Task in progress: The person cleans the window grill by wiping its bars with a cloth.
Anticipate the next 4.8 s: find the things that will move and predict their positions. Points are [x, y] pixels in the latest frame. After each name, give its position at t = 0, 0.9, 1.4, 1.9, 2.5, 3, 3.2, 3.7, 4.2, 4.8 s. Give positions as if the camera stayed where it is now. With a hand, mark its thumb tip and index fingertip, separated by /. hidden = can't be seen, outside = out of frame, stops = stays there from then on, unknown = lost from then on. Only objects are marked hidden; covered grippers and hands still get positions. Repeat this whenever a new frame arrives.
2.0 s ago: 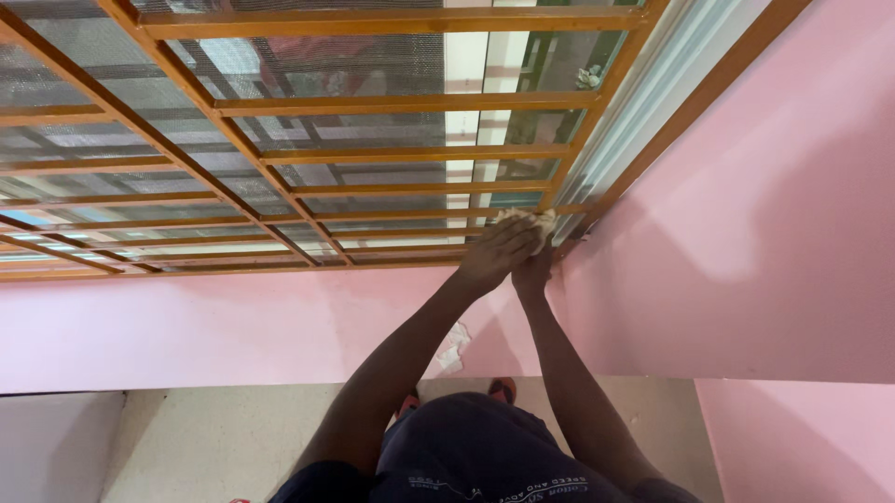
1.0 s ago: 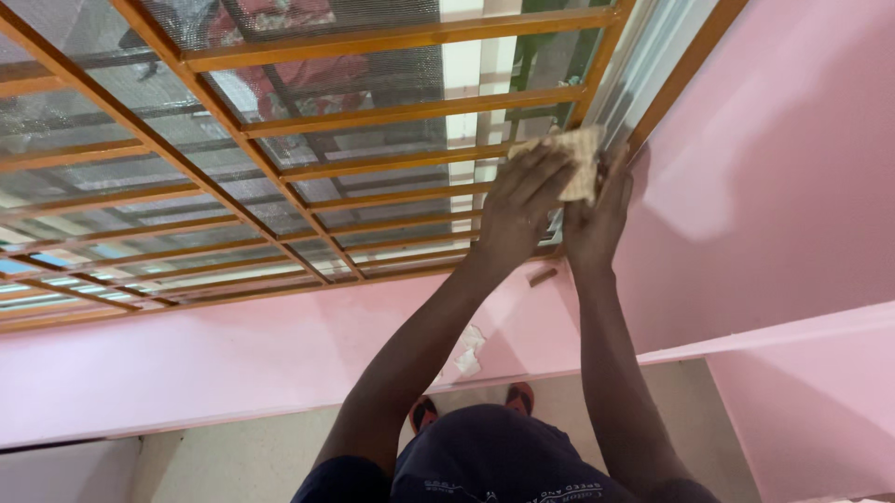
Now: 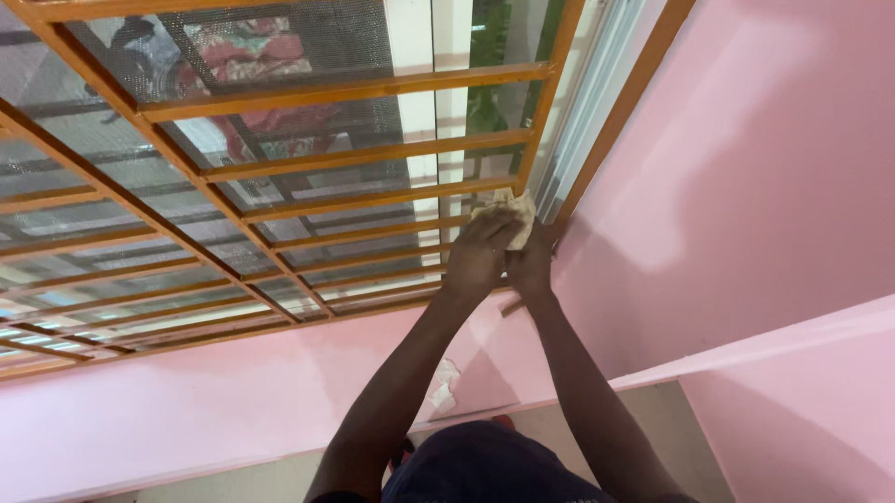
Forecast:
beige cleaning cloth: [506, 219] [326, 225] [273, 184] [326, 263] [333, 263] [310, 251] [332, 270] [331, 309] [345, 310] [234, 243]
left hand: [510, 245]/[524, 221] [312, 260]/[316, 231] [242, 223]/[241, 186] [311, 256]/[302, 226] [321, 268]/[315, 242] [292, 268]/[287, 222] [306, 280]/[306, 247] [311, 314]/[313, 292] [332, 317]/[338, 299] [227, 255]/[221, 235]
right hand: [507, 240]/[516, 208] [350, 254]/[350, 196] [310, 206]/[283, 186] [341, 276]/[314, 245] [343, 291]/[322, 257] [309, 264]/[308, 240] [335, 289]/[332, 259] [343, 322]/[340, 294] [348, 318]/[344, 295] [231, 271]/[255, 218]

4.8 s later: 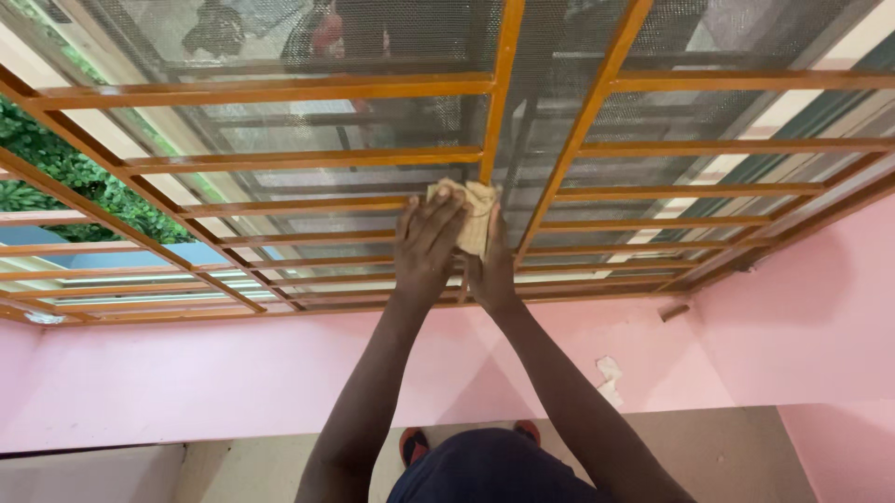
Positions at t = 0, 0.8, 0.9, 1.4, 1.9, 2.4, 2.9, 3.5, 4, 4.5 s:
beige cleaning cloth: [468, 214] [255, 193] [264, 196] [356, 194] [341, 191] [366, 196] [289, 197] [365, 191] [319, 229] [390, 226]
left hand: [468, 224]/[470, 203] [221, 213]/[226, 181] [231, 218]/[232, 177] [348, 216]/[335, 171] [317, 205]/[311, 167] [348, 216]/[345, 173] [256, 217]/[256, 170] [338, 206]/[338, 180] [289, 241]/[302, 215] [372, 245]/[375, 213]
right hand: [455, 241]/[480, 190] [292, 232]/[258, 191] [302, 230]/[263, 190] [371, 212]/[363, 168] [384, 214]/[346, 170] [384, 223]/[375, 173] [323, 229]/[288, 181] [383, 213]/[373, 170] [349, 247]/[315, 210] [394, 245]/[397, 206]

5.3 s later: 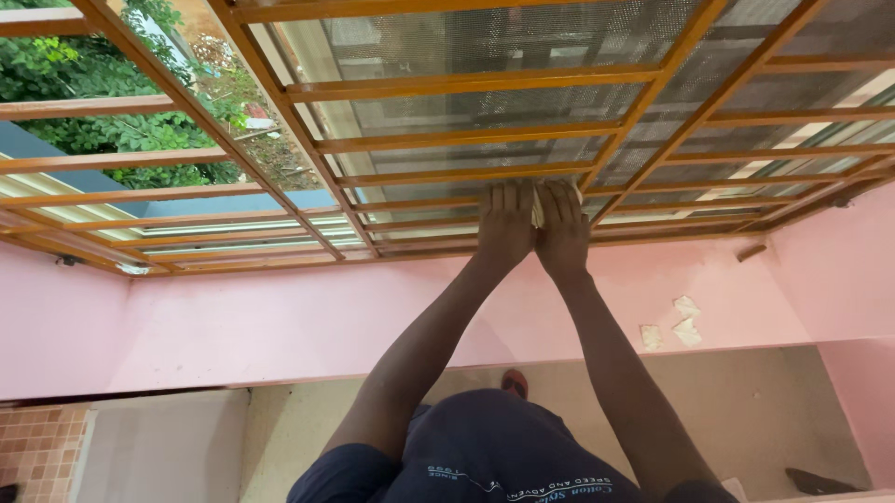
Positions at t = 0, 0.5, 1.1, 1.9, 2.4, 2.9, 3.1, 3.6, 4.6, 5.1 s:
beige cleaning cloth: [537, 204] [420, 212] [525, 227] [479, 251] [481, 245] [432, 245] [468, 234] [499, 225] [549, 208] [438, 211]
left hand: [524, 216]/[524, 179] [406, 230]/[405, 202] [515, 239]/[515, 208] [457, 264]/[468, 240] [461, 258]/[472, 229] [407, 265]/[414, 237] [444, 249]/[449, 216] [475, 243]/[484, 211] [537, 220]/[536, 185] [419, 235]/[421, 200]
right hand: [544, 219]/[542, 183] [425, 236]/[422, 195] [526, 239]/[529, 208] [498, 265]/[484, 238] [498, 264]/[493, 224] [447, 261]/[426, 237] [495, 250]/[467, 224] [513, 245]/[507, 206] [551, 221]/[555, 191] [446, 242]/[440, 204]

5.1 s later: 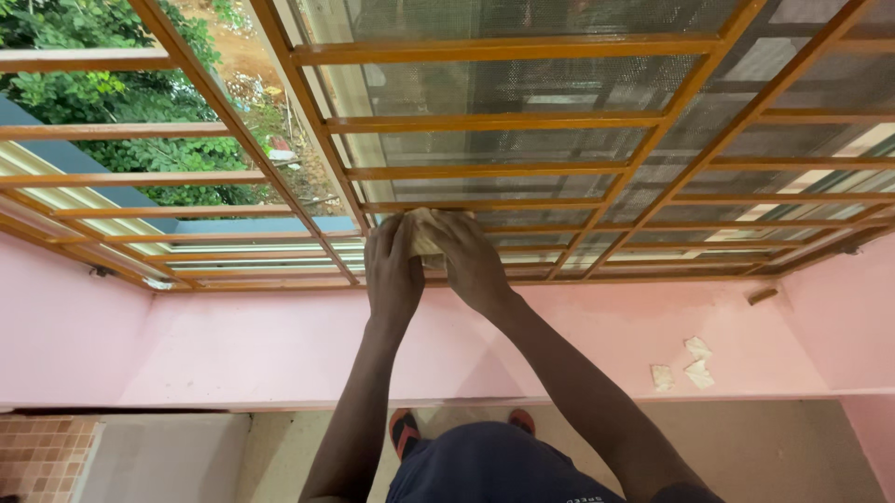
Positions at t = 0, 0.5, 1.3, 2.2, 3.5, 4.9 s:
beige cleaning cloth: [425, 233] [560, 207] [390, 214] [603, 178] [373, 190] [393, 262]
left hand: [406, 254]/[409, 222] [542, 228]/[541, 193] [364, 232]/[372, 191] [583, 182]/[586, 157] [362, 213]/[356, 172] [380, 281]/[379, 256]
right hand: [431, 262]/[427, 226] [569, 239]/[557, 198] [419, 234]/[385, 193] [587, 183]/[601, 159] [378, 206]/[357, 174] [399, 284]/[393, 263]

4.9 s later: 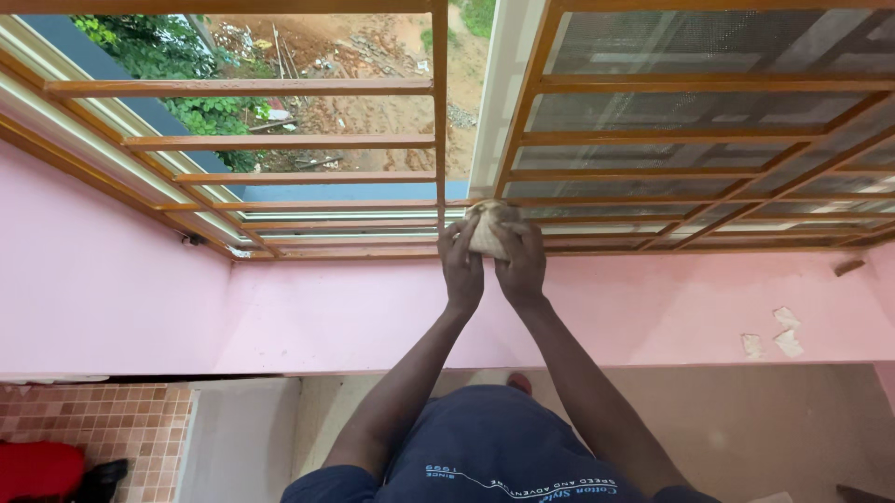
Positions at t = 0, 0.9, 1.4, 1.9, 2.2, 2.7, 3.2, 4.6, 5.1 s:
beige cleaning cloth: [489, 229] [471, 214] [438, 204] [437, 220] [437, 223] [445, 234] [441, 206] [226, 189] [371, 197]
left hand: [473, 249]/[475, 222] [451, 233]/[455, 205] [418, 214]/[431, 190] [421, 237]/[436, 216] [418, 238]/[432, 215] [431, 254]/[443, 236] [428, 215]/[433, 191] [230, 208]/[216, 179] [360, 207]/[363, 172]
right hand: [494, 252]/[493, 230] [482, 222]/[476, 199] [439, 211]/[455, 182] [428, 231]/[448, 209] [432, 224]/[457, 206] [431, 233]/[449, 208] [442, 223]/[453, 192] [240, 211]/[215, 177] [375, 206]/[368, 179]

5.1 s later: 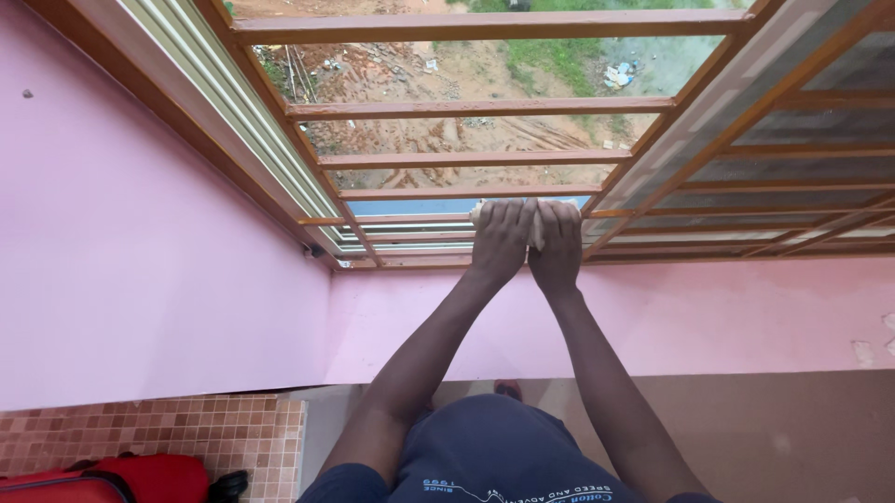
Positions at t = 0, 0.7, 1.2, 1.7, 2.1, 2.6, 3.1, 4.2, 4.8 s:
beige cleaning cloth: [534, 219] [441, 230] [531, 233] [420, 243] [537, 239] [429, 257] [507, 255] [454, 221] [477, 222]
left hand: [519, 229]/[527, 196] [432, 237]/[429, 211] [507, 245]/[532, 222] [415, 251]/[413, 227] [530, 251]/[535, 223] [423, 266]/[434, 243] [487, 270]/[502, 239] [457, 225]/[449, 202] [465, 237]/[476, 209]
right hand: [535, 227]/[537, 203] [461, 244]/[442, 213] [540, 246]/[542, 221] [436, 257]/[420, 227] [552, 253]/[544, 226] [452, 265]/[440, 238] [523, 267]/[509, 238] [473, 240]/[460, 209] [494, 239]/[486, 207]

